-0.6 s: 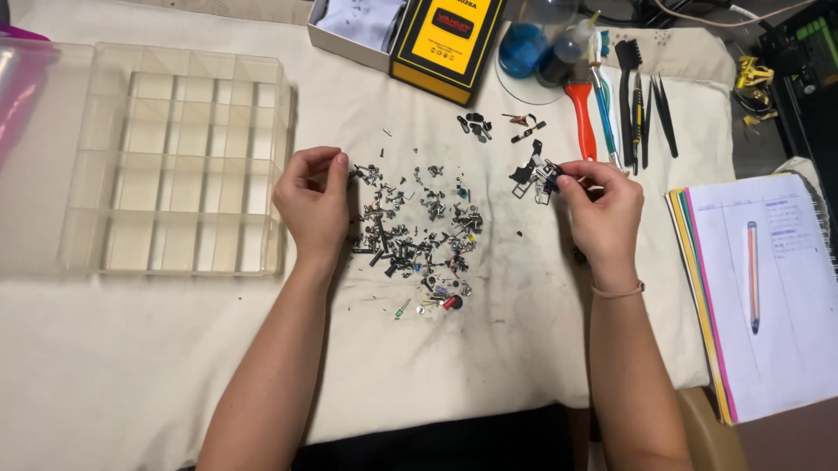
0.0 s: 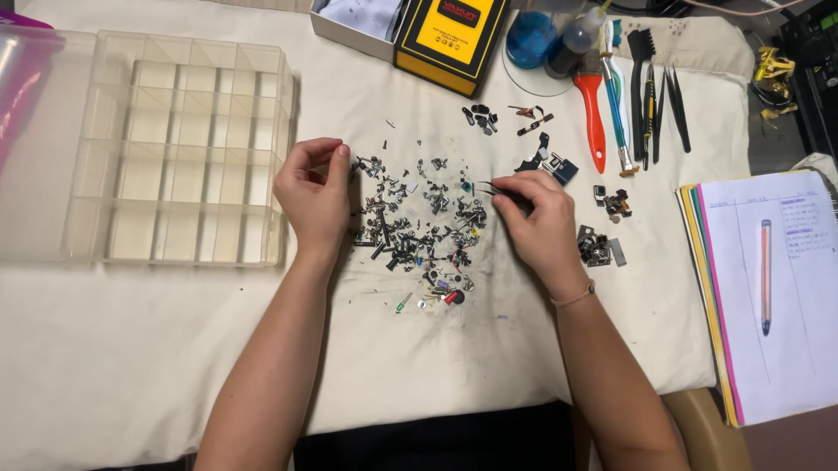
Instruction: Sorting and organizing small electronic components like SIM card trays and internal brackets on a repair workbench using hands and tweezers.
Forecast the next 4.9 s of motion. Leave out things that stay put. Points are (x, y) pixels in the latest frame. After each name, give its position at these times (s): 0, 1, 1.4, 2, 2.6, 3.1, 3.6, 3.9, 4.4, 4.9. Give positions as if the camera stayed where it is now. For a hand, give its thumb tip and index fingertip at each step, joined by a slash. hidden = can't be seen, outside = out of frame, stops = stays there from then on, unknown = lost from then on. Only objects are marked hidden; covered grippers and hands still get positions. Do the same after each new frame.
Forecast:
black curved-tip tweezers: (508, 195) (507, 194) (546, 219) (639, 189) (601, 266) (490, 145) (433, 111) (495, 144) (448, 150) (510, 177)
tiny white and black component: hidden (467, 175) (555, 168) (619, 163) (572, 249) (461, 134) (410, 102) stops
right hand: (495, 197)/(493, 182) (494, 197)/(493, 184) (550, 190)/(537, 185) (617, 181)/(631, 170) (585, 265)/(590, 253) (480, 146)/(482, 136) (434, 113)/(432, 104) (482, 146)/(481, 133) (441, 155)/(438, 142) (499, 180)/(496, 166)

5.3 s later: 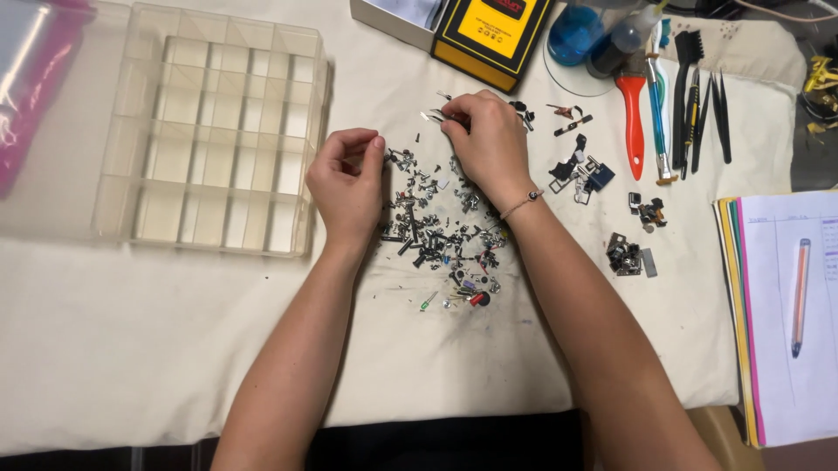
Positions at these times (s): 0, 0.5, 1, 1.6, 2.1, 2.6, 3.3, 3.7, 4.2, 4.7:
black curved-tip tweezers: (450, 120) (445, 124) (494, 137) (682, 248) (671, 272) (462, 121) (451, 118) (565, 183) (621, 178) (630, 188)
tiny thin metal strip: (424, 116) (420, 121) (464, 127) (704, 198) (646, 250) hidden hidden hidden hidden hidden
right hand: (447, 124)/(445, 110) (441, 127)/(437, 117) (482, 142)/(483, 128) (694, 223)/(689, 220) (660, 269)/(670, 255) (451, 125)/(452, 111) (445, 123)/(443, 113) (566, 147)/(557, 141) (604, 172)/(611, 164) (615, 188)/(619, 181)

